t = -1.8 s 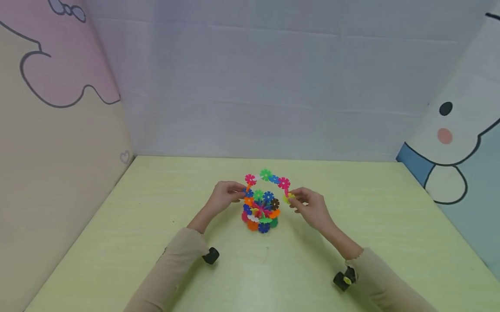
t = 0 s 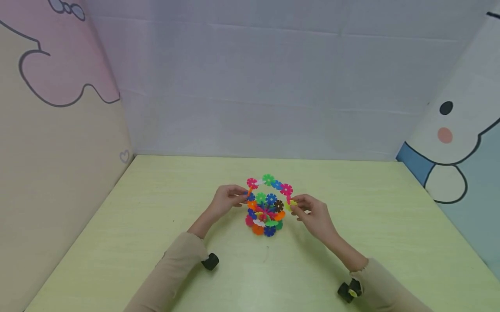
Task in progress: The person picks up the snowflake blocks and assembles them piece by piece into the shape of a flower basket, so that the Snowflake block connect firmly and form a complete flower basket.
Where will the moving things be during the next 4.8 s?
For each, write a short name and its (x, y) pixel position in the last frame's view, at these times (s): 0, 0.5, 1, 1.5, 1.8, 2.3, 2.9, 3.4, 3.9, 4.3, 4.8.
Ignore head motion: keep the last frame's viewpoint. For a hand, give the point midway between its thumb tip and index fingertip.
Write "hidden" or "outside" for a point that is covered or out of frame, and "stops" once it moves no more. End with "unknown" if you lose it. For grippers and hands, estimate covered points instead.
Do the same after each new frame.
arched snowflake-block handle: (270, 182) (273, 187) (274, 186) (274, 185) (274, 186) (272, 186) (273, 179) (272, 177) (271, 178) (271, 178) (263, 173)
right hand: (290, 205) (289, 214) (289, 213) (289, 212) (288, 212) (286, 212) (288, 199) (289, 199) (287, 201) (290, 195) (285, 192)

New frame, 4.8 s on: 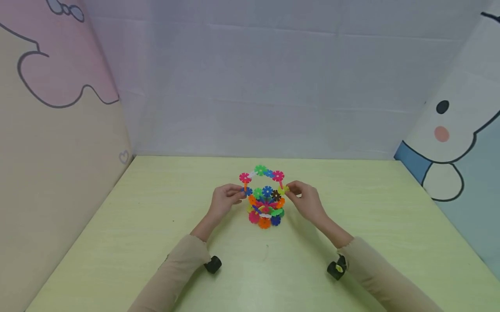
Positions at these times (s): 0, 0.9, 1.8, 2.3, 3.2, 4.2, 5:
left hand: (243, 191) (253, 183) (247, 193) (247, 194) (244, 195) (246, 204) (246, 202)

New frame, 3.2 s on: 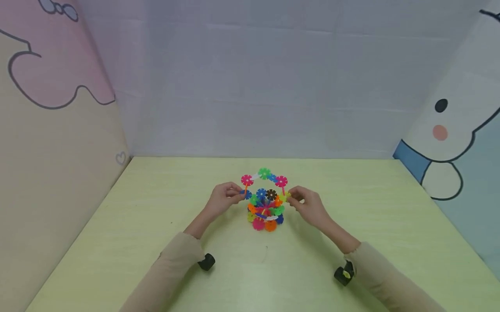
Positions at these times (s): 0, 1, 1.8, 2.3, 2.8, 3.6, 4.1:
multicolored snowflake-block basket body: (266, 211) (267, 212) (267, 209) (266, 207) (266, 208) (266, 208) (266, 201)
left hand: (242, 195) (244, 205) (244, 203) (244, 199) (245, 200) (245, 200) (243, 190)

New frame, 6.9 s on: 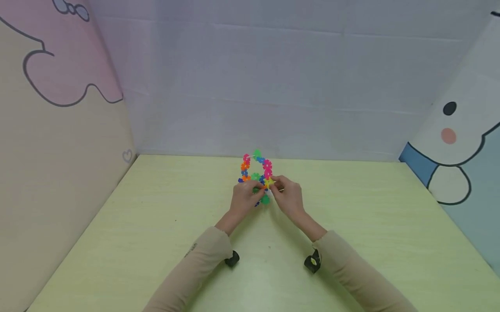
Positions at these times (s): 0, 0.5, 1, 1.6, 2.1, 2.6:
arched snowflake-block handle: (257, 158) (258, 159) (257, 159) (258, 159) (259, 165) (272, 171)
multicolored snowflake-block basket body: (255, 189) (256, 190) (256, 191) (256, 191) (261, 195) (269, 199)
left hand: (262, 189) (263, 189) (263, 191) (264, 190) (269, 197) (252, 192)
right hand: (269, 182) (270, 183) (270, 184) (269, 185) (277, 188) (289, 191)

